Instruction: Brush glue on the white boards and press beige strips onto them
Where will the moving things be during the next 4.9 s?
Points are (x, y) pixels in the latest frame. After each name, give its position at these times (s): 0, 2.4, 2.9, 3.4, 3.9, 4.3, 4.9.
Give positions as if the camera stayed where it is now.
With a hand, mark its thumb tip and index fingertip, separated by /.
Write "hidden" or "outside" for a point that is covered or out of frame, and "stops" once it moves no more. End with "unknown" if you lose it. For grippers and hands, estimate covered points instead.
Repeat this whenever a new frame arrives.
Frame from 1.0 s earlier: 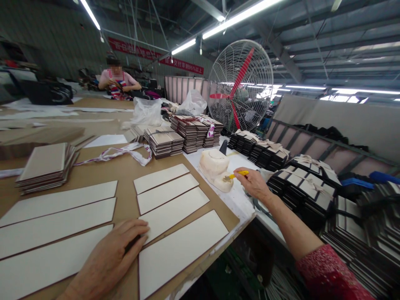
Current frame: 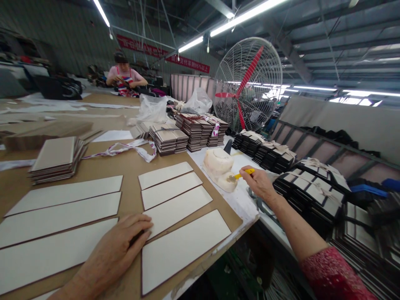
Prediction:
yellow-handled glue brush: (241, 175) (257, 173) (175, 156) (163, 164) (165, 162) (183, 158) (194, 152)
left hand: (150, 233)/(153, 226) (147, 202)/(151, 198) (146, 194)/(147, 187) (147, 195)/(145, 190) stops
right hand: (240, 173)/(239, 175) (260, 171)/(260, 174) (181, 149)/(178, 154) (165, 156)/(163, 162) (167, 154)/(167, 161) (184, 151)/(183, 157) (192, 148)/(192, 153)

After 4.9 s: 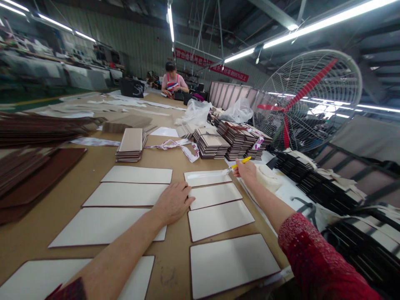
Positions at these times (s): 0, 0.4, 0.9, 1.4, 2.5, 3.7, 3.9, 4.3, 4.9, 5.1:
yellow-handled glue brush: (238, 165) (220, 168) (208, 173) (234, 171) (215, 167) (222, 181) (218, 183) (212, 184) (239, 181) (247, 181)
left hand: (193, 197)/(192, 192) (193, 196)/(190, 193) (193, 196)/(189, 193) (193, 196)/(189, 194) (192, 196)/(189, 195) (197, 220)/(198, 216) (196, 221)/(197, 213) stops
right hand: (236, 160)/(236, 165) (222, 162)/(220, 167) (210, 166)/(209, 172) (233, 164)/(233, 171) (216, 161)/(214, 169) (226, 175)/(223, 181) (220, 176)/(217, 182) (214, 177)/(212, 184) (237, 175)/(238, 183) (244, 174)/(245, 183)

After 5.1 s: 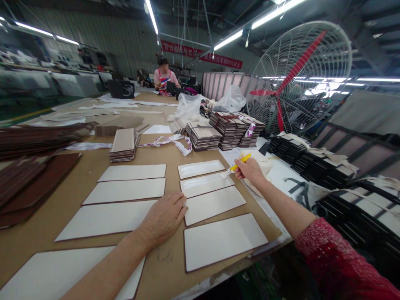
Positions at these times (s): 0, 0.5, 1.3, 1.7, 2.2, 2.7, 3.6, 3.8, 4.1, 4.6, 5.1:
yellow-handled glue brush: (237, 167) (230, 165) (215, 176) (237, 171) (243, 168) (218, 190) (233, 188) (242, 188) (254, 184) (222, 201) (229, 201)
left hand: (186, 207)/(187, 201) (185, 207)/(186, 201) (186, 207)/(185, 204) (185, 207)/(185, 205) (183, 204)/(185, 202) (190, 239)/(196, 229) (189, 242)/(193, 229) (188, 243)/(193, 229) (188, 244)/(193, 230) (188, 244)/(191, 231) (188, 243)/(191, 233)
right hand: (234, 161)/(235, 168) (231, 159)/(229, 165) (214, 170)/(214, 178) (236, 166)/(236, 175) (244, 163)/(241, 166) (219, 184)/(219, 187) (233, 184)/(233, 187) (241, 183)/(242, 186) (252, 181)/(253, 183) (223, 193)/(224, 198) (228, 194)/(230, 197)

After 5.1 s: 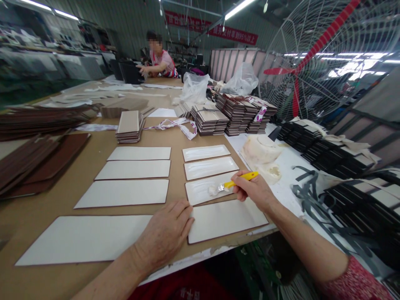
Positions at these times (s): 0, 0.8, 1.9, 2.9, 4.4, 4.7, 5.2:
yellow-handled glue brush: (233, 183) (270, 175) (232, 209) (282, 201) (293, 213) (280, 212) (227, 221)
left hand: (191, 219)/(195, 210) (191, 218)/(195, 211) (191, 253)/(198, 242) (187, 255)/(195, 246) (189, 256)/(195, 250) stops
right hand: (232, 177)/(234, 180) (271, 170)/(271, 173) (231, 201)/(232, 208) (285, 196)/(284, 200) (291, 205)/(292, 209) (279, 205)/(279, 211) (229, 213)/(229, 219)

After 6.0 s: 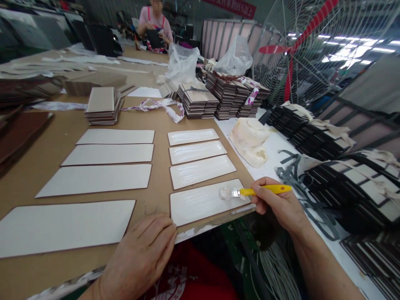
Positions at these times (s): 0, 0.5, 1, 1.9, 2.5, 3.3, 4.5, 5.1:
yellow-handled glue brush: (253, 192) (261, 188) (252, 168) (190, 123) (193, 124) (218, 123) (210, 125) (183, 127)
left hand: (171, 235)/(178, 231) (170, 237)/(178, 232) (167, 229)/(177, 222) (159, 151)/(171, 144) stops
right hand: (253, 184)/(254, 191) (261, 181)/(261, 186) (261, 159)/(254, 162) (194, 119)/(192, 119) (195, 118)/(193, 120) (216, 118)/(216, 122) (209, 123)/(208, 125) (184, 123)/(183, 125)

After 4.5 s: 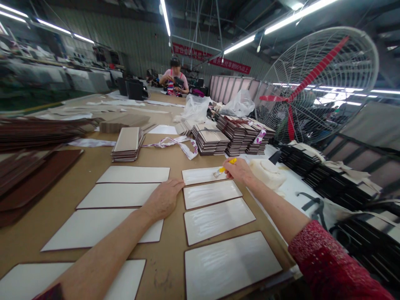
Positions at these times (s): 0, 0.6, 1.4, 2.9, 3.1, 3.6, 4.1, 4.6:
yellow-handled glue brush: (225, 167) (200, 169) (220, 176) (247, 185) (252, 182) (225, 183) (244, 180) (242, 178)
left hand: (174, 193)/(186, 184) (174, 192)/(186, 185) (174, 195)/(183, 193) (174, 195)/(184, 197) stops
right hand: (224, 166)/(223, 167) (201, 166)/(200, 168) (223, 170)/(221, 172) (248, 181)/(247, 183) (252, 180)/(250, 181) (224, 181)/(222, 183) (243, 177)/(242, 179) (247, 174)/(243, 176)

